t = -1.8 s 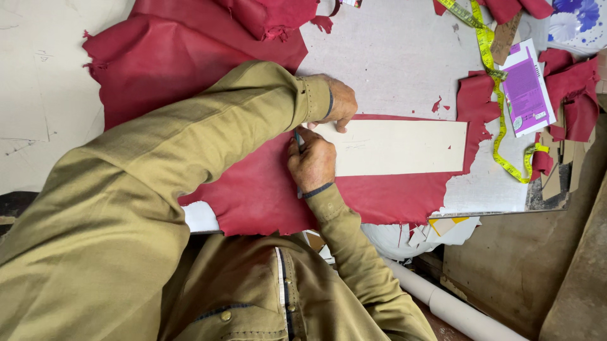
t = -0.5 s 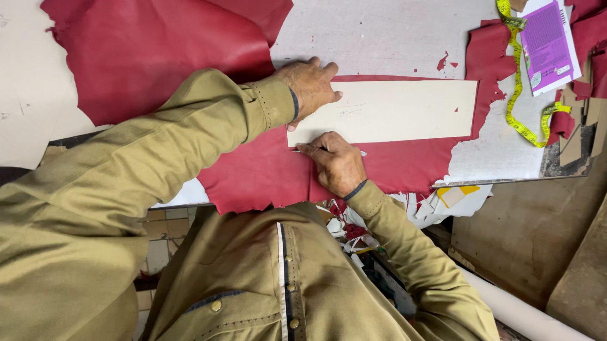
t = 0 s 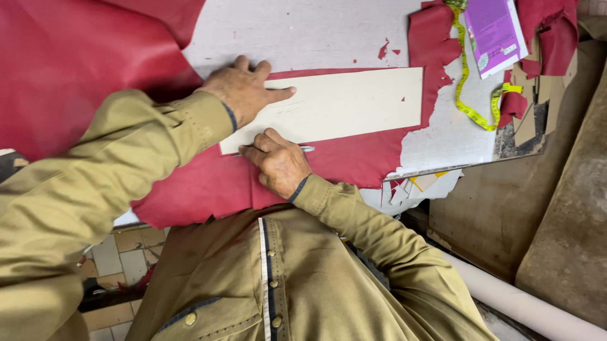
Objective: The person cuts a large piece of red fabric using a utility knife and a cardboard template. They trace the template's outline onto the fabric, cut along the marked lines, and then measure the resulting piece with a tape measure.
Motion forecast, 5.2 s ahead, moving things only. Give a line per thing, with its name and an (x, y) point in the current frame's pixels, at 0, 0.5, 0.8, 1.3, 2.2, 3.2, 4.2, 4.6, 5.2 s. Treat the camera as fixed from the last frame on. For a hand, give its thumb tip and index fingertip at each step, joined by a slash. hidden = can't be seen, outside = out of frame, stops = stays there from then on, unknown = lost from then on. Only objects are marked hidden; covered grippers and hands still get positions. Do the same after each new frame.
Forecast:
light blue utility knife: (305, 149) (366, 131) (398, 121) (447, 107) (467, 109) stops
thin metal marking needle: hidden hidden hidden hidden hidden (479, 125) (472, 101) (482, 104) (447, 105)
left hand: (254, 97)/(292, 93) (233, 115)/(299, 93) (250, 118)/(296, 96) (265, 103)/(270, 102) (260, 111)/(310, 90) (302, 124)/(316, 104) (399, 129)/(383, 111) (400, 128)/(388, 108) (394, 122)/(389, 104)
right hand: (267, 168)/(245, 147) (386, 143)/(370, 127) (449, 129)/(438, 120) (487, 119)/(486, 100) (529, 116)/(528, 116) (478, 120)/(475, 114) (473, 101)/(464, 97) (482, 103)/(476, 96) (433, 100)/(436, 98)

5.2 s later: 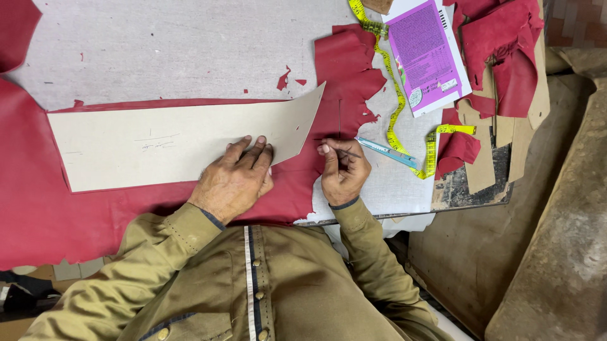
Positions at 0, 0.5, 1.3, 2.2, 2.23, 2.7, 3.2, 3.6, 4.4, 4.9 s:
thin metal marking needle: (342, 152) (341, 152) (342, 144) (314, 158) (313, 160) (298, 169) (292, 166) (292, 165) (292, 156) (320, 145)
left hand: (268, 170)/(265, 148) (269, 170)/(266, 148) (269, 170)/(266, 148) (264, 169)/(263, 147) (264, 169)/(263, 147) (257, 171)/(256, 149) (249, 170)/(245, 157) (250, 170)/(245, 157) (249, 172)/(240, 170) (265, 183)/(253, 153)
right hand: (326, 145)/(329, 143) (325, 144)/(327, 144) (325, 138)/(329, 138) (297, 151)/(301, 150) (296, 151)/(300, 150) (279, 157)/(287, 157) (276, 156)/(282, 157) (276, 154)/(283, 156) (278, 145)/(285, 148) (350, 145)/(352, 124)

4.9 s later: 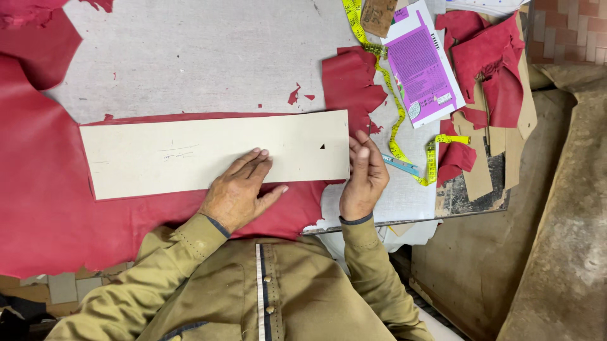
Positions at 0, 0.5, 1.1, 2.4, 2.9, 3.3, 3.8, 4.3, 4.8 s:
long cream cardboard template: (216, 152) (231, 149) (253, 135) (91, 37) (90, 39) (99, 28) (106, 35) stops
thin metal marking needle: (330, 152) (355, 142) (375, 136) (120, 182) (107, 180) (102, 184) hidden hidden hidden
brown cardboard strip with writing: (377, 16) (377, 16) (377, 16) (377, 16) (377, 16) (377, 16) (377, 16) outside outside
left hand: (280, 188)/(268, 160) (145, 175)/(125, 132) (83, 170)/(63, 122) outside outside outside (99, 199)/(91, 181) (117, 196)/(104, 177) (123, 192)/(105, 175)
right hand: (359, 151)/(360, 133) (325, 153)/(344, 137) (339, 141)/(362, 127) (104, 178)/(103, 176) (97, 179)/(97, 174) (90, 184)/(89, 177) (284, 118)/(274, 79) outside outside

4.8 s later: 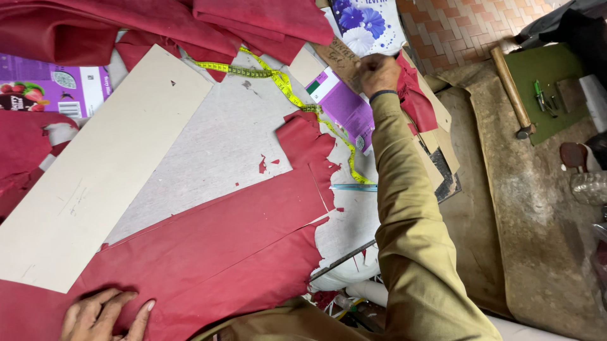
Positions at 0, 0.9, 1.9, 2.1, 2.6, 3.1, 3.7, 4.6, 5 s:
thin metal marking needle: hidden hidden hidden hidden hidden (323, 190) (307, 215) (288, 243) (328, 212)
yellow tape measure: (296, 100) (296, 100) (144, 209) (129, 195) (57, 209) (82, 225) (113, 186) (46, 264) (36, 259)
purple and white printed card: (345, 107) (368, 111) (371, 134) (365, 128) (372, 117) stops
brown cardboard strip with writing: (343, 63) (354, 87) stops
left hand: (148, 300)/(129, 291) (148, 302)/(132, 291) (81, 175)/(90, 160) (78, 172)/(84, 156) (73, 185)/(66, 164) (114, 231)/(100, 209) (214, 281)/(198, 253) (67, 340)/(95, 308) (78, 330)/(93, 310)
right hand: (351, 60)/(360, 59) (364, 104)/(377, 99) (316, 179)/(314, 160) (371, 170)/(375, 154) (373, 144)/(376, 137) (290, 219)/(296, 177) (227, 307)/(223, 272) (272, 279)/(269, 273) (307, 222)/(298, 218)

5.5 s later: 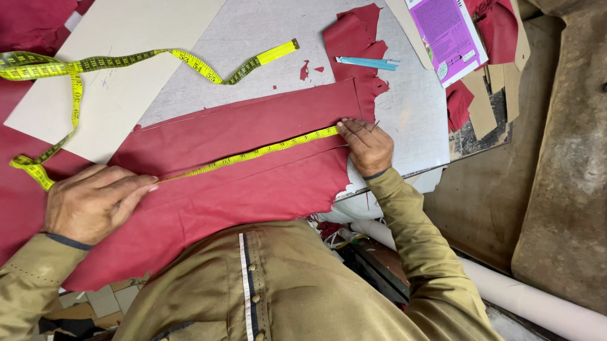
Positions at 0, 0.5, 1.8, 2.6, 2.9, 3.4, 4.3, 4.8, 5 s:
thin metal marking needle: (371, 128) (373, 132) (374, 126) (373, 125) (381, 125) (323, 138) (202, 151) (192, 156) (190, 158)
yellow tape measure: (76, 109) (76, 107) (86, 99) (91, 89) (92, 89) (87, 89) (69, 90) stops
left hand: (147, 192)/(153, 177) (140, 209)/(163, 178) (148, 201)/(164, 178) (153, 200)/(162, 175) (154, 199)/(162, 173) (151, 201)/(161, 178) (137, 206)/(144, 183) stops
right hand: (355, 137)/(340, 123) (357, 139)/(343, 125) (359, 134)/(343, 118) (355, 129)/(341, 116) (359, 127)/(351, 113) (325, 121)/(296, 124) (188, 158)/(186, 153) (179, 160)/(183, 164) (180, 161)/(178, 165)

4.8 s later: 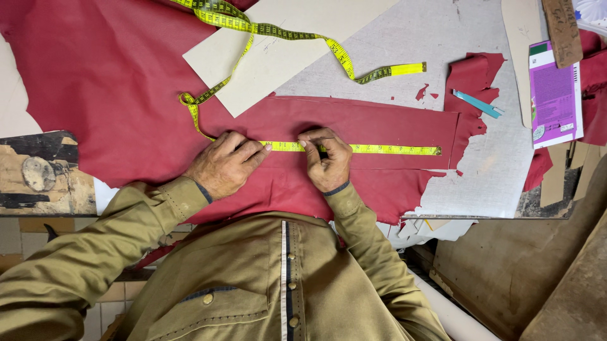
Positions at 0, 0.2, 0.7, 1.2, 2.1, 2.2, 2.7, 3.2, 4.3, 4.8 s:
thin metal marking needle: (319, 139) (316, 141) (319, 138) (361, 142) (366, 146) (366, 145) (365, 146) (367, 141) (425, 183) hidden
yellow tape measure: (246, 49) (246, 49) (245, 49) (247, 50) (251, 50) (251, 49) (252, 50) (254, 49) (263, 60) (289, 103)
left hand: (252, 164)/(264, 149) (251, 164)/(263, 149) (251, 164)/(263, 149) (250, 163)/(265, 148) (257, 161)/(272, 149) (257, 161)/(271, 149) (256, 162)/(272, 150) (258, 161)/(273, 149) (233, 138)/(243, 131) (385, 242)/(416, 239)
right hand: (305, 140)/(309, 144) (305, 140)/(304, 143) (307, 138)/(304, 134) (342, 141)/(343, 139) (350, 144)/(351, 142) (350, 144)/(351, 142) (347, 144)/(348, 142) (352, 139)/(352, 137) (409, 172)/(416, 170) (372, 207)/(366, 189)

